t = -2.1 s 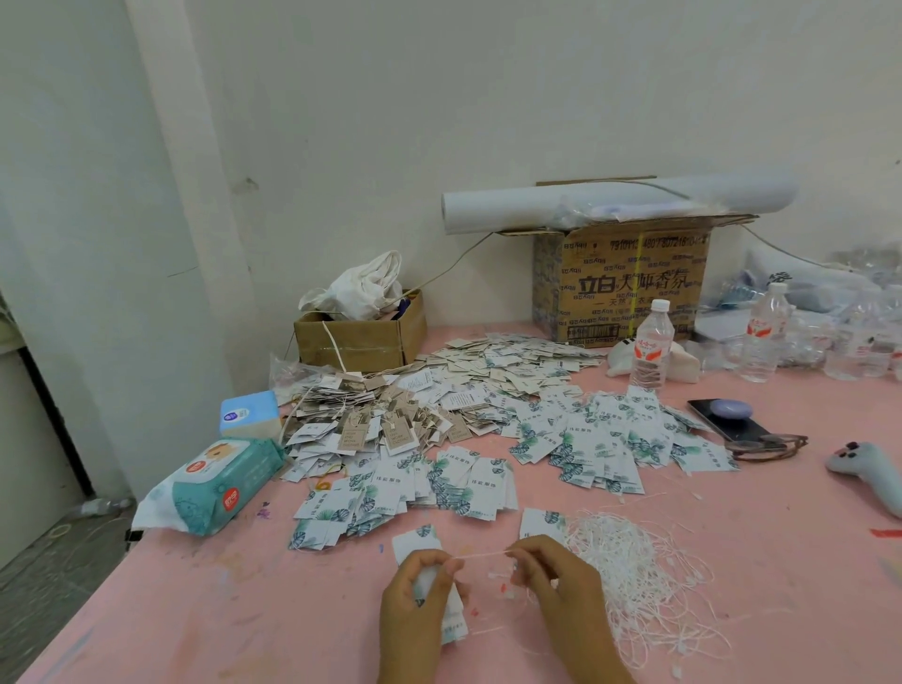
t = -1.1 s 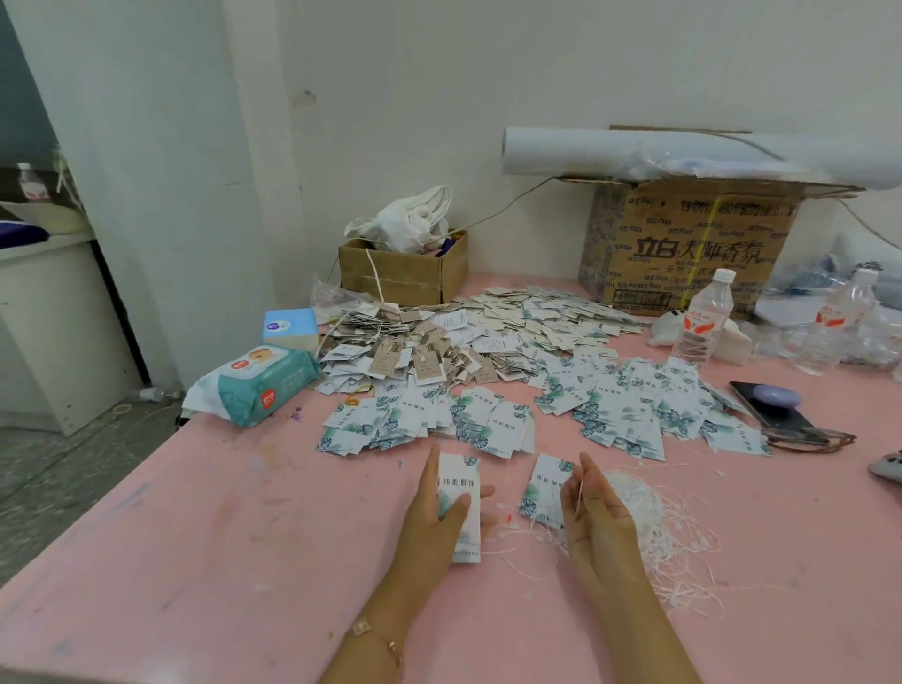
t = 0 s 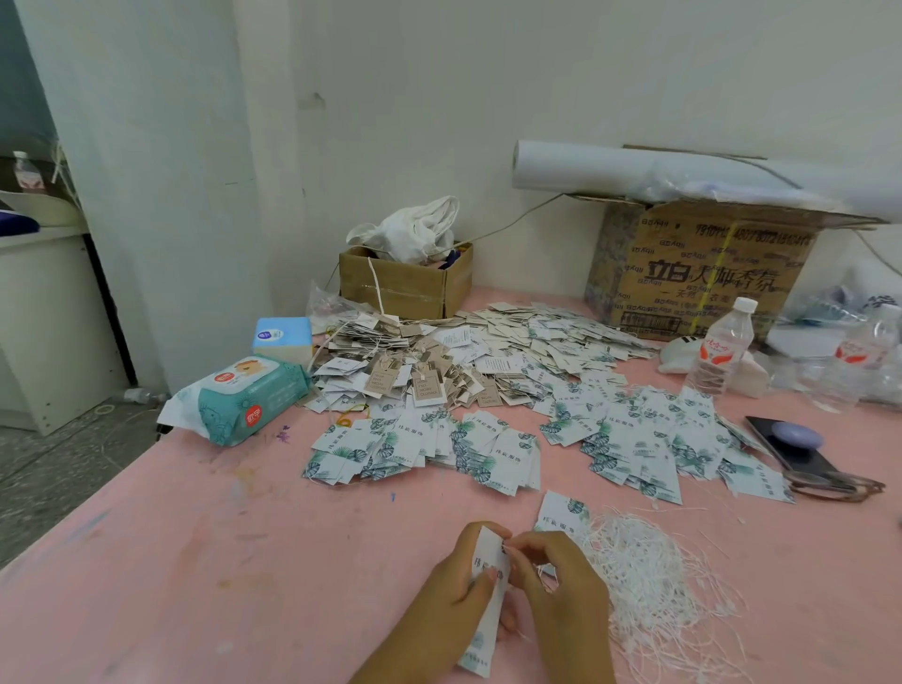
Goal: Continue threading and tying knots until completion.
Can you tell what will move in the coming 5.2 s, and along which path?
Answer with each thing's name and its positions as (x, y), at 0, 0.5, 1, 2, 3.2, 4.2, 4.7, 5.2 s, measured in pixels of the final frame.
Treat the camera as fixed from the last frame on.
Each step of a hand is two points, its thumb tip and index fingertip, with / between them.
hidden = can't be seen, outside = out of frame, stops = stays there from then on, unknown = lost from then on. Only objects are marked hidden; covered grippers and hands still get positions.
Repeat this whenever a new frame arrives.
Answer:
pair of white leaf-print tags: (485, 599) (489, 602) (491, 609) (490, 604) (477, 616) (475, 589) (506, 624) (511, 628)
white string: (509, 553) (507, 557) (507, 559) (522, 542) (523, 566) (497, 542) (501, 581) (503, 585)
left hand: (492, 565)/(515, 539) (499, 565)/(521, 545) (500, 571)/(505, 553) (514, 574)/(530, 529) (498, 577)/(507, 569) (444, 520)/(451, 519) (505, 565)/(506, 564) (509, 567)/(507, 571)
right hand: (509, 560)/(507, 554) (507, 557)/(503, 555) (506, 555)/(503, 559) (509, 548)/(511, 535) (501, 562)/(515, 564) (531, 550)/(531, 541) (503, 558)/(516, 570) (501, 563)/(510, 570)

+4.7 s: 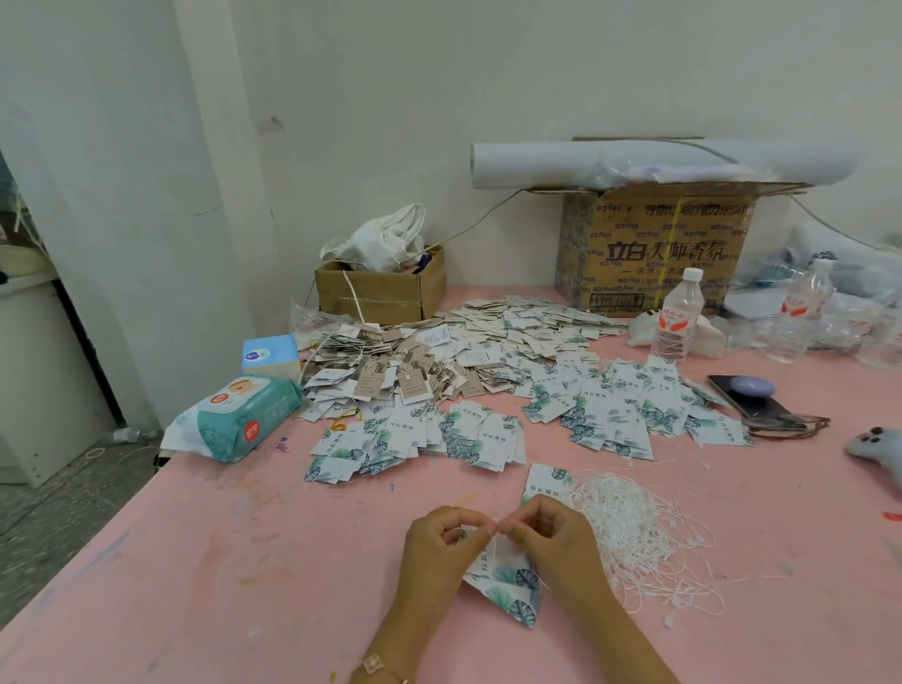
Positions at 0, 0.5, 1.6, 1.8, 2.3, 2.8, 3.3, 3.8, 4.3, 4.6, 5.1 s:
pair of white leaf-print tags: (503, 578) (508, 581) (516, 583) (514, 576) (502, 559) (498, 563) (500, 553) (497, 555) (502, 532) (503, 525) (494, 542)
white string: (495, 543) (497, 545) (498, 543) (494, 536) (454, 516) (439, 507) (445, 505) (440, 512) (455, 509) (460, 512) (459, 519)
left hand: (497, 528)/(498, 527) (501, 529)/(499, 533) (502, 531)/(498, 538) (488, 517)/(490, 527) (439, 491)/(451, 502) (414, 489)/(428, 500) (412, 494)/(424, 500) (424, 492)/(437, 503) (438, 496)/(447, 509) (441, 500)/(451, 513) (447, 501)/(457, 516)
right hand: (495, 523)/(507, 532) (493, 526)/(502, 532) (494, 525)/(501, 539) (504, 511)/(492, 519) (489, 522)/(475, 507) (490, 530)/(482, 507) (492, 536)/(490, 505) (491, 518)/(504, 534) (517, 517)/(511, 513) (518, 511)/(515, 507) (504, 522)/(496, 521)

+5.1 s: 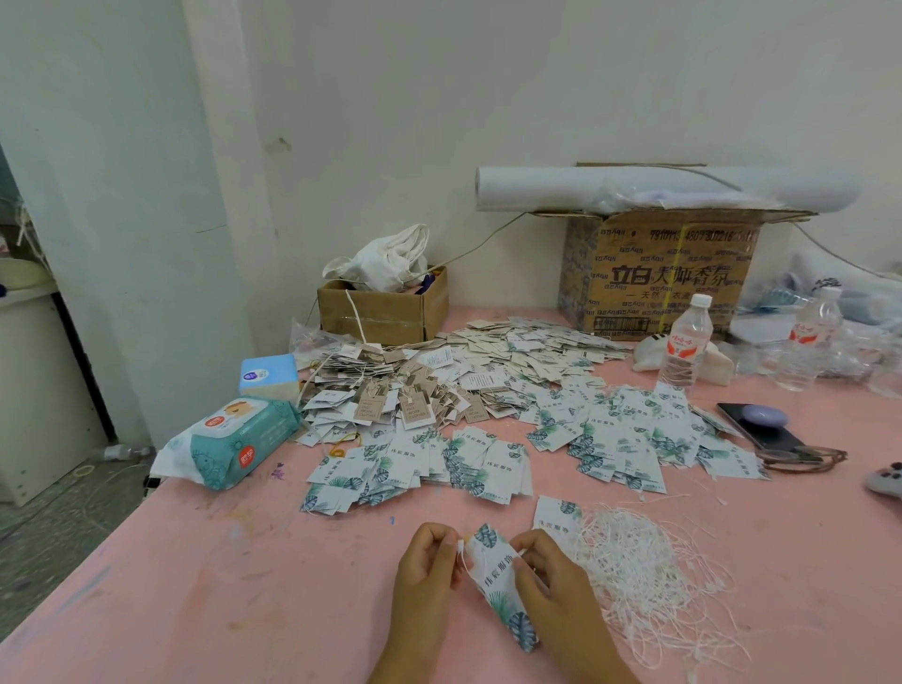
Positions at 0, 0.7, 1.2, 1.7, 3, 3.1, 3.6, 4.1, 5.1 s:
pair of white leaf-print tags: (502, 585) (529, 559) (530, 562) (526, 567) hidden hidden hidden hidden hidden
white string: (464, 558) (481, 538) (475, 527) (458, 529) hidden hidden hidden hidden hidden
white leaf-print tag: (558, 525) (558, 525) (558, 525) (558, 525) (558, 525) (558, 525) (558, 525) (551, 543) (551, 545)
left hand: (451, 538)/(462, 554) (466, 547)/(469, 534) (456, 539)/(461, 524) (432, 532)/(434, 516) (442, 552)/(465, 538) (441, 554)/(465, 540) (444, 552)/(469, 541) (443, 557)/(471, 548) (442, 558)/(471, 550)
right hand: (513, 562)/(504, 562) (539, 535)/(542, 546) (541, 540)/(544, 547) (541, 536)/(538, 544) (633, 405)/(652, 406) (594, 444)/(609, 422) (542, 558)/(547, 550) (568, 541)/(556, 532) (534, 560)/(555, 541)

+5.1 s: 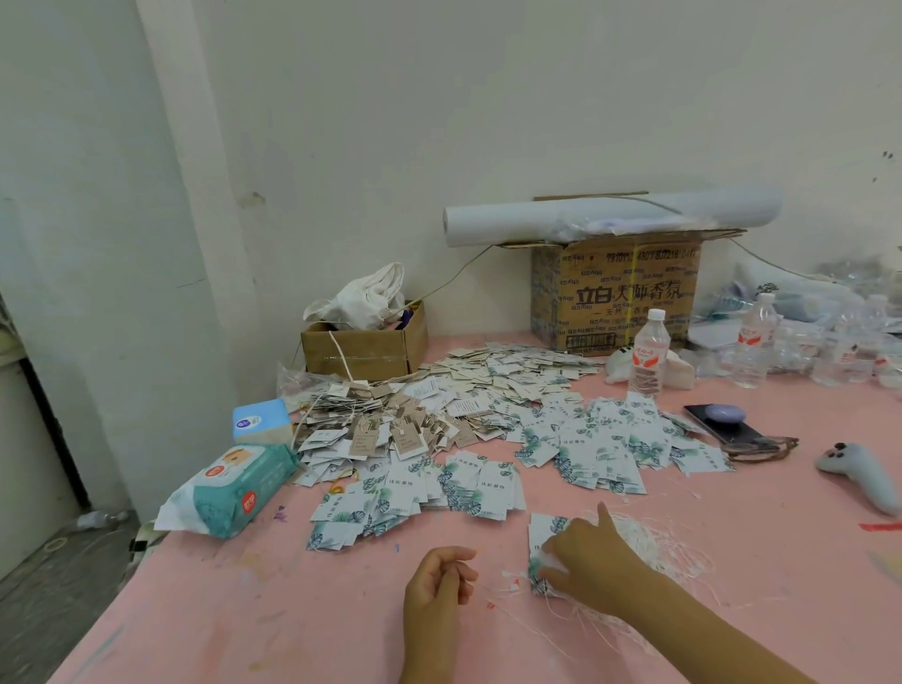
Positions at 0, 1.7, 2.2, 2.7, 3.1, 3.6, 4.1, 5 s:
white leaf-print tag: (547, 549) hidden hidden hidden hidden (424, 562) (423, 561) hidden

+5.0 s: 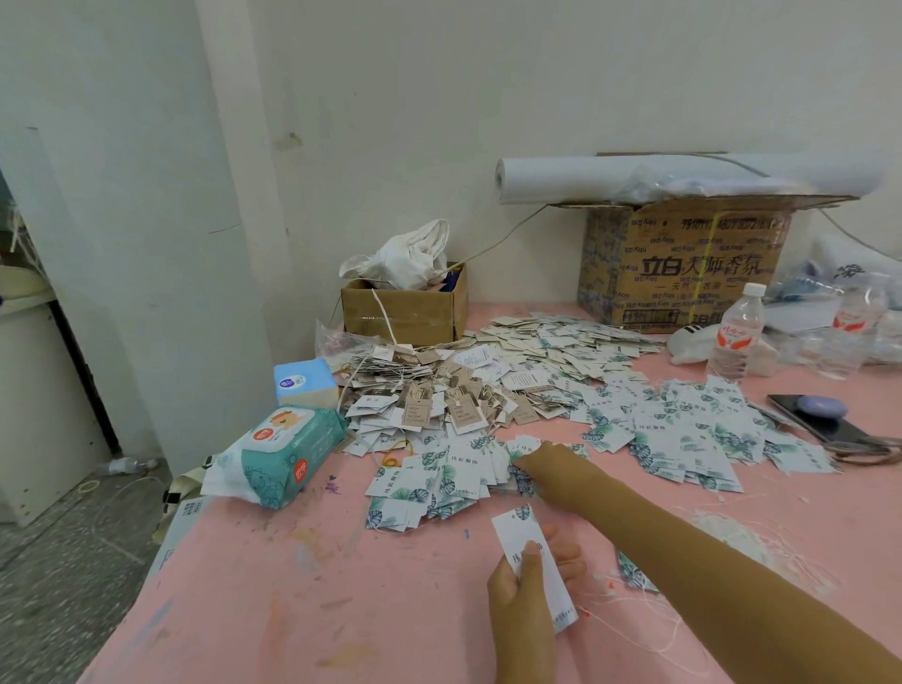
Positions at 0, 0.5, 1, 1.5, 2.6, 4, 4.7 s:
white leaf-print tag: hidden hidden (537, 569) (541, 574) (531, 576) (499, 562) (525, 567)
white leaf-print tag: hidden hidden hidden (598, 479) outside (848, 614) outside

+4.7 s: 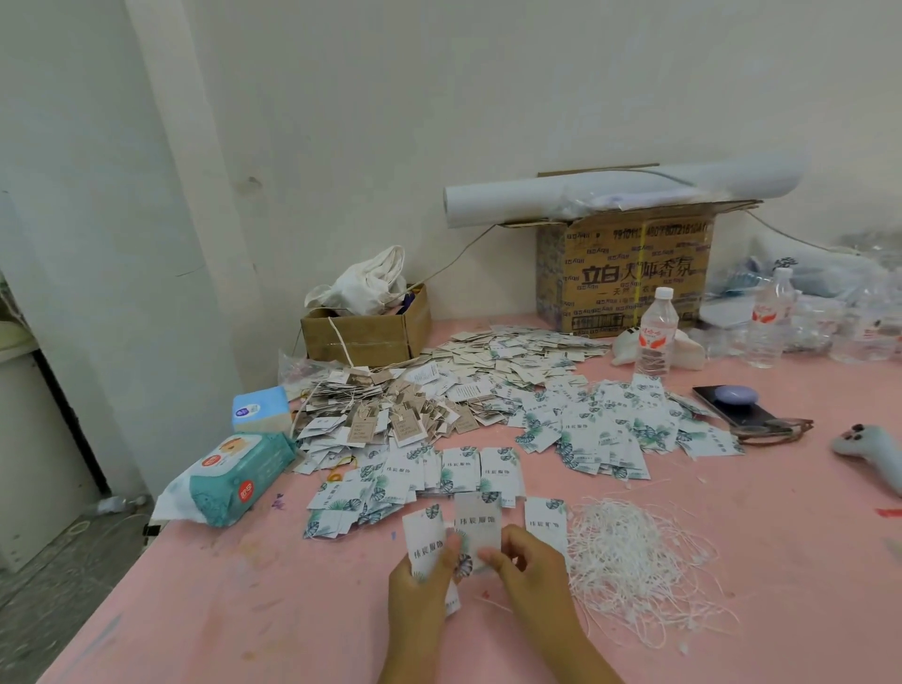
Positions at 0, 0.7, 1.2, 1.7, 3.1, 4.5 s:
white leaf-print tag: (430, 558) (433, 562) (445, 551) (454, 569) (488, 593) (489, 596)
white leaf-print tag: (478, 532) (447, 532) stops
white string: hidden hidden (490, 560) (499, 555) (512, 549) (509, 550)
left hand: (459, 543)/(456, 547) (441, 537)/(466, 546) (483, 554)/(483, 552) (465, 552)/(446, 503) (497, 576)/(503, 533) (497, 585)/(508, 535)
right hand: (475, 551)/(506, 573) (473, 618)/(483, 574) (485, 603)/(490, 596) (454, 514)/(444, 506) (506, 555)/(513, 575) (504, 549)/(512, 567)

